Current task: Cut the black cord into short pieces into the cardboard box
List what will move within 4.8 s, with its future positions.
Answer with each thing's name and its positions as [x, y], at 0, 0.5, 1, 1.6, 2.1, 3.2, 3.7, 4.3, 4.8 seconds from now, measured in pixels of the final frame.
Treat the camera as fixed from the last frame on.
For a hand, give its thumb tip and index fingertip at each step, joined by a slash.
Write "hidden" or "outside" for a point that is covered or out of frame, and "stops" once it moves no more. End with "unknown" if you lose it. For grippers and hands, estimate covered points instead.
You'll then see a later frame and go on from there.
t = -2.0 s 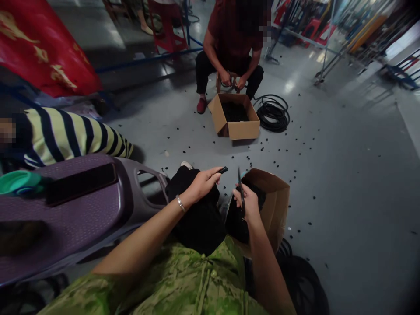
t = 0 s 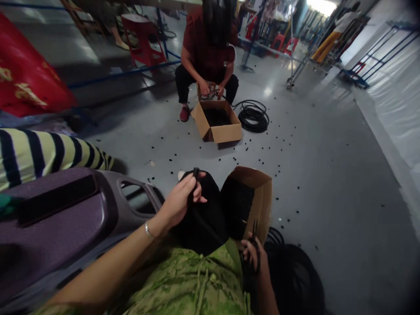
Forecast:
black scissors: [255, 245] [244, 208] [237, 202] [239, 201] [238, 202] [239, 203] [238, 205] stops
long black cord: [198, 214] [217, 210] [215, 207] [216, 209] [214, 212] [212, 214] [212, 215] [215, 215] [218, 213]
left hand: [199, 177]/[206, 177] [240, 185]/[237, 188] [236, 184]/[234, 187] [237, 187]/[236, 190] [235, 187]/[234, 191] [233, 188]/[235, 194] [234, 190]/[234, 195] [237, 191]/[234, 196] [239, 190]/[235, 194]
right hand: [245, 241]/[244, 232] [239, 206]/[239, 199] [232, 201]/[231, 196] [233, 198]/[231, 193] [232, 200]/[232, 196] stops

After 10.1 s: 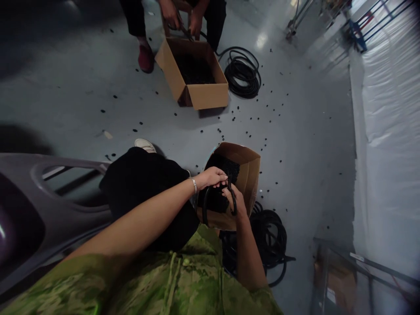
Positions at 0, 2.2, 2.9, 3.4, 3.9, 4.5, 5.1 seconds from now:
black scissors: [232, 193] [227, 195] [227, 194] [230, 192] [228, 193] [229, 186] [223, 184]
left hand: [230, 179]/[226, 183] [228, 180]/[223, 180] [228, 177]/[224, 179] [230, 179]/[224, 182] [225, 173]/[221, 177] stops
right hand: [225, 190]/[223, 182] [221, 190]/[220, 186] [220, 188]/[219, 187] [223, 187]/[221, 184] [222, 189]/[219, 189] [224, 180]/[219, 183] [216, 180]/[217, 183]

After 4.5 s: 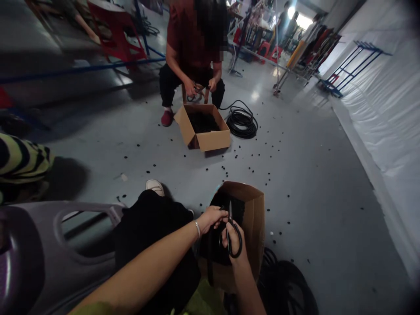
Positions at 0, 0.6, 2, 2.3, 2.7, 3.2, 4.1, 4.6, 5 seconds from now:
black scissors: [232, 229] [227, 227] [243, 222] [239, 220] [242, 211] [237, 225] [232, 223] [231, 229] [231, 235]
long black cord: [209, 247] [207, 251] [211, 251] [211, 254] [202, 247] [201, 243] [203, 245] [201, 244] [200, 250]
left hand: [231, 213]/[224, 217] [232, 215]/[225, 219] [232, 227]/[238, 214] [234, 227]/[238, 214] [231, 213]/[225, 218] [226, 203]/[225, 205] [228, 206]/[228, 210] [227, 206]/[226, 209] [227, 211]/[227, 214]
right hand: [228, 222]/[223, 227] [220, 223]/[220, 226] [235, 218]/[238, 208] [231, 212]/[235, 204] [232, 207]/[238, 201] [230, 220]/[231, 210] [225, 220]/[223, 212] unknown

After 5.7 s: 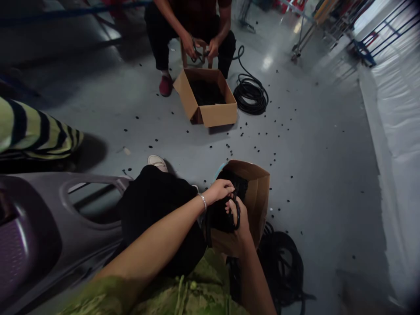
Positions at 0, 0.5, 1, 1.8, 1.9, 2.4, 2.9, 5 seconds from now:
black scissors: [236, 207] [237, 202] [234, 207] [229, 215] [230, 217] [228, 221] [226, 224] [233, 214]
long black cord: [208, 220] [208, 219] [206, 219] [205, 221] [203, 222] [205, 222] [205, 223] [216, 218]
left hand: [235, 189]/[233, 192] [235, 187]/[233, 190] [236, 188]/[231, 192] [234, 195]/[227, 198] [234, 199]/[226, 201] [227, 199]/[226, 203] [227, 203]/[225, 206] [227, 174]/[227, 183]
right hand: [229, 199]/[227, 197] [230, 197]/[228, 191] [228, 203]/[228, 199] [224, 209]/[222, 207] [224, 209]/[222, 209] [223, 212]/[220, 218] [221, 214]/[219, 222] [227, 209]/[225, 210]

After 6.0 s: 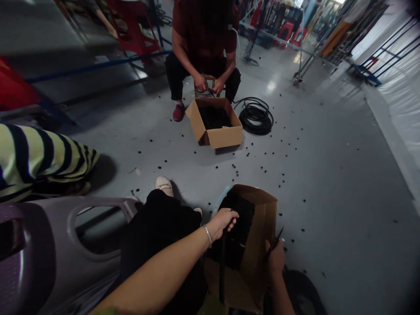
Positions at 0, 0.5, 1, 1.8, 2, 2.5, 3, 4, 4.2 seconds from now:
black scissors: [274, 244] [279, 245] [277, 245] [269, 236] [267, 234] [261, 245] [235, 243] [234, 238] [230, 241]
long black cord: [223, 254] [225, 253] [225, 256] [225, 258] [221, 258] [215, 258] [207, 259] [204, 255] [206, 258]
open cardboard box: [242, 245] [243, 245] [242, 246] [235, 242] [234, 241] [236, 237] stops
left hand: [238, 214]/[237, 217] [239, 218]/[240, 220] [241, 219]/[240, 221] [241, 211]/[240, 218] [232, 209]/[236, 218] [229, 211]/[233, 215] [229, 219]/[227, 224] stops

